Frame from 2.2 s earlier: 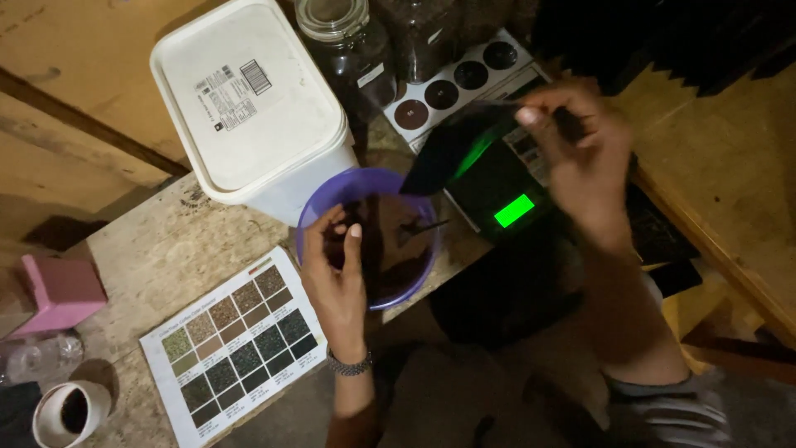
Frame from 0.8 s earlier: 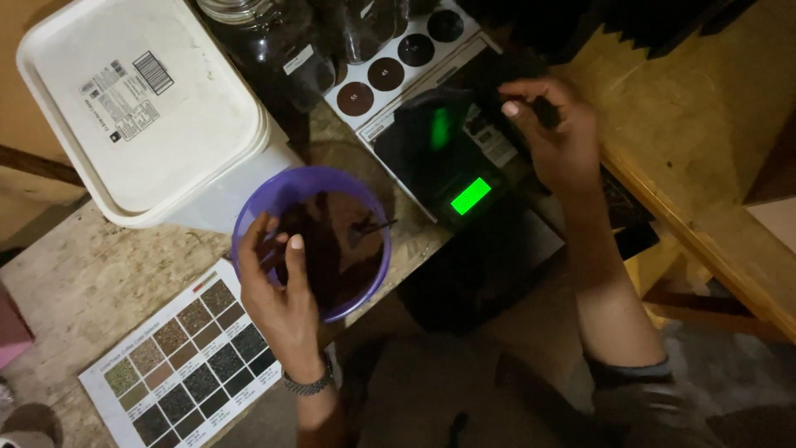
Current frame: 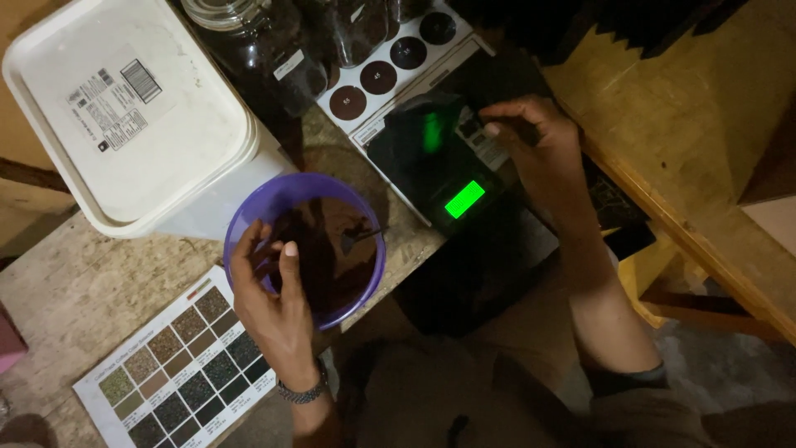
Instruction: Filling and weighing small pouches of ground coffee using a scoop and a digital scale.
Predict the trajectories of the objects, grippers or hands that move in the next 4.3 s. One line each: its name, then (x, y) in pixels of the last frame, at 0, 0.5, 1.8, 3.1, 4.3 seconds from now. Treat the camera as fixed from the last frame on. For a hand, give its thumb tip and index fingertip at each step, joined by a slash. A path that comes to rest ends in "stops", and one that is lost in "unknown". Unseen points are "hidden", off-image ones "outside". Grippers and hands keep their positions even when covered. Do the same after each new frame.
black coffee pouch: (420, 133) (420, 133) (429, 144) (538, 209) (619, 208)
left hand: (286, 244)/(257, 224) (284, 245)/(256, 226) (325, 250)/(308, 223) (537, 214)/(525, 212) (627, 199)/(606, 195)
right hand: (490, 126)/(485, 116) (487, 124)/(483, 112) (452, 125)/(462, 122) (543, 202)/(555, 195) (642, 194)/(648, 202)

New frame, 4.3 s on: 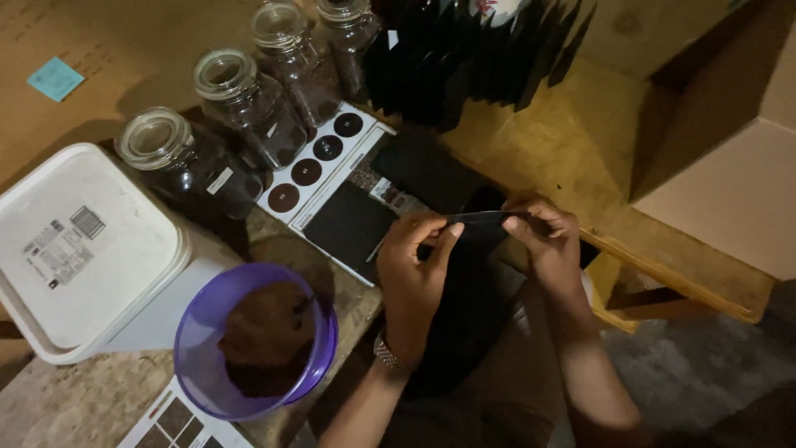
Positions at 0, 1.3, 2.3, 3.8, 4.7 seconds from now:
black coffee pouch: (479, 229) (579, 156) (492, 102) (463, 97) (463, 97)
left hand: (464, 221)/(454, 222) (562, 160)/(554, 161) (496, 119)/(476, 101) (442, 158)/(416, 139) (397, 191)/(378, 179)
right hand: (502, 215)/(510, 219) (529, 187)/(570, 154) (482, 132)/(497, 92) (467, 136)/(486, 103) (431, 202)/(454, 157)

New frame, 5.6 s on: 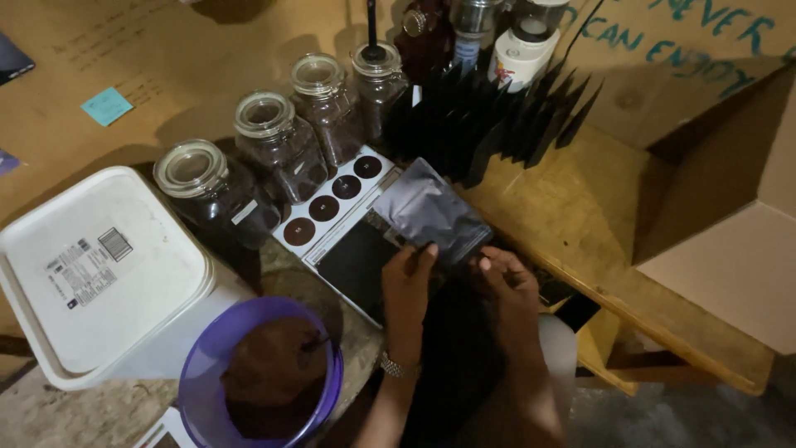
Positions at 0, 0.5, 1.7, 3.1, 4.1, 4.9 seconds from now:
black coffee pouch: (432, 214) (430, 220) (437, 227) (450, 273) (476, 241) (491, 251)
left hand: (433, 251)/(438, 258) (454, 265)/(440, 247) (464, 260)/(420, 238) (440, 243)/(426, 251) (415, 250)/(422, 249) (436, 270)/(424, 265)
right hand: (483, 261)/(484, 251) (474, 260)/(474, 254) (473, 267)/(474, 274) (459, 267)/(462, 268) (524, 233)/(522, 250) (545, 226)/(538, 238)

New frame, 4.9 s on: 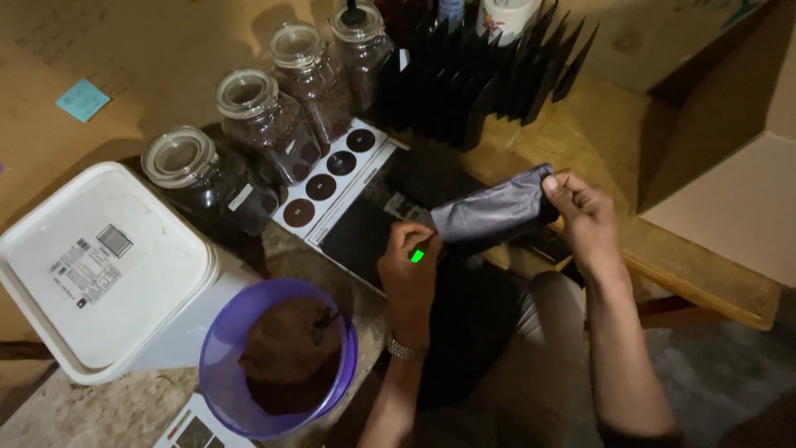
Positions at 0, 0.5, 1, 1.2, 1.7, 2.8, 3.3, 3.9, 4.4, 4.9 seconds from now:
black coffee pouch: (494, 210) (489, 212) (480, 213) (485, 196) (329, 233) (152, 392) (149, 390) (143, 393) (130, 408) (123, 431)
small dark scoop spoon: (325, 322) (325, 322) (325, 322) (325, 322) (325, 322) (305, 337) (272, 306) (303, 332) (311, 344) (287, 328)
left hand: (439, 234)/(427, 231) (438, 227)/(434, 227) (427, 231)/(425, 235) (414, 228)/(399, 218) (370, 247)/(381, 229) (237, 369)/(180, 371) (229, 371)/(176, 376) (224, 375)/(174, 378) (207, 385)/(166, 382) (166, 405)/(166, 410)
right hand: (547, 179)/(540, 192) (539, 184)/(537, 202) (529, 186)/(529, 205) (529, 177)/(526, 196) (397, 280)/(385, 261) (309, 344)/(314, 334) (261, 302)/(274, 302) (277, 330)/(305, 323) (302, 355)/(317, 330) (280, 324)/(298, 316)

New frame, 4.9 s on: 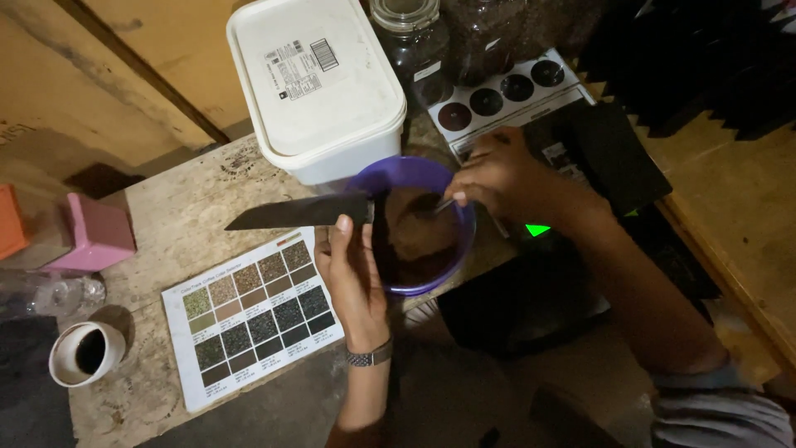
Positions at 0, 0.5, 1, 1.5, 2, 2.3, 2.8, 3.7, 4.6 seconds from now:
black coffee pouch: (306, 213) (335, 207) (352, 212) (298, 221) (286, 222) (284, 223) (292, 216) (344, 208) (304, 219)
small dark scoop spoon: (438, 208) (444, 186) (419, 198) (430, 181) (395, 211) (403, 239) (416, 231) (444, 190) (432, 177)
left hand: (346, 211)/(335, 217) (372, 215)/(359, 214) (393, 219)/(383, 220) (332, 204)/(322, 213) (318, 211)/(311, 218) (320, 212)/(310, 218) (340, 217)/(325, 223) (393, 208)/(369, 196) (343, 210)/(336, 225)
right hand: (450, 198)/(464, 201) (464, 176)/(465, 183) (417, 201)/(413, 195) (456, 180)/(450, 170) (408, 211)/(414, 211) (415, 235)/(422, 224) (440, 214)/(444, 216) (467, 181)/(466, 185) (466, 171)/(467, 158)

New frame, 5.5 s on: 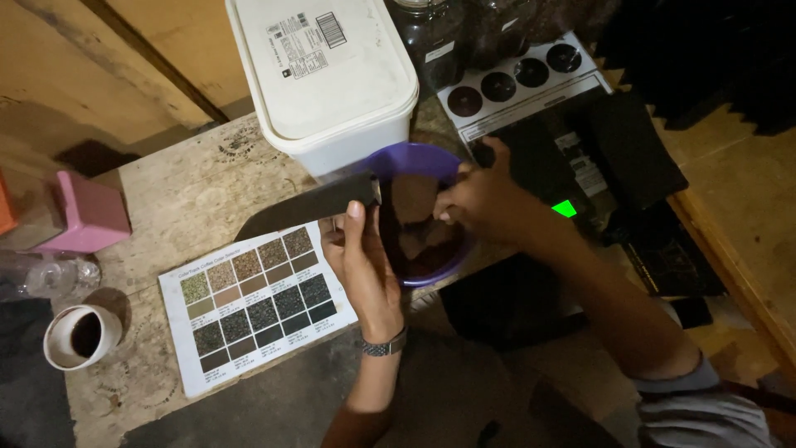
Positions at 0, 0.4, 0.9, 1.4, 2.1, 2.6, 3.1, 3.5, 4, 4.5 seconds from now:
black coffee pouch: (312, 207) (310, 206) (344, 198) (361, 202) (302, 212) (299, 212) (313, 205) (359, 201) (362, 211) (369, 211)
small dark scoop spoon: (423, 224) (440, 209) (462, 181) (429, 192) (423, 192) (411, 226) (452, 195) (452, 183) (431, 193) (464, 190)
left hand: (358, 202)/(344, 221) (357, 205)/(341, 206) (390, 209)/(367, 189) (413, 196)/(389, 185) (330, 194)/(324, 207) (334, 206)/(324, 219) (364, 195)/(341, 200) (406, 210)/(387, 198) (394, 197)/(377, 197) (379, 217)/(387, 192)
right hand: (438, 211)/(448, 214) (469, 187)/(467, 193) (502, 171)/(490, 163) (424, 197)/(425, 189) (442, 193)/(450, 190) (435, 223)/(433, 223) (477, 181)/(478, 181) (485, 176)/(471, 174) (447, 192)/(447, 187) (500, 185)/(498, 186)

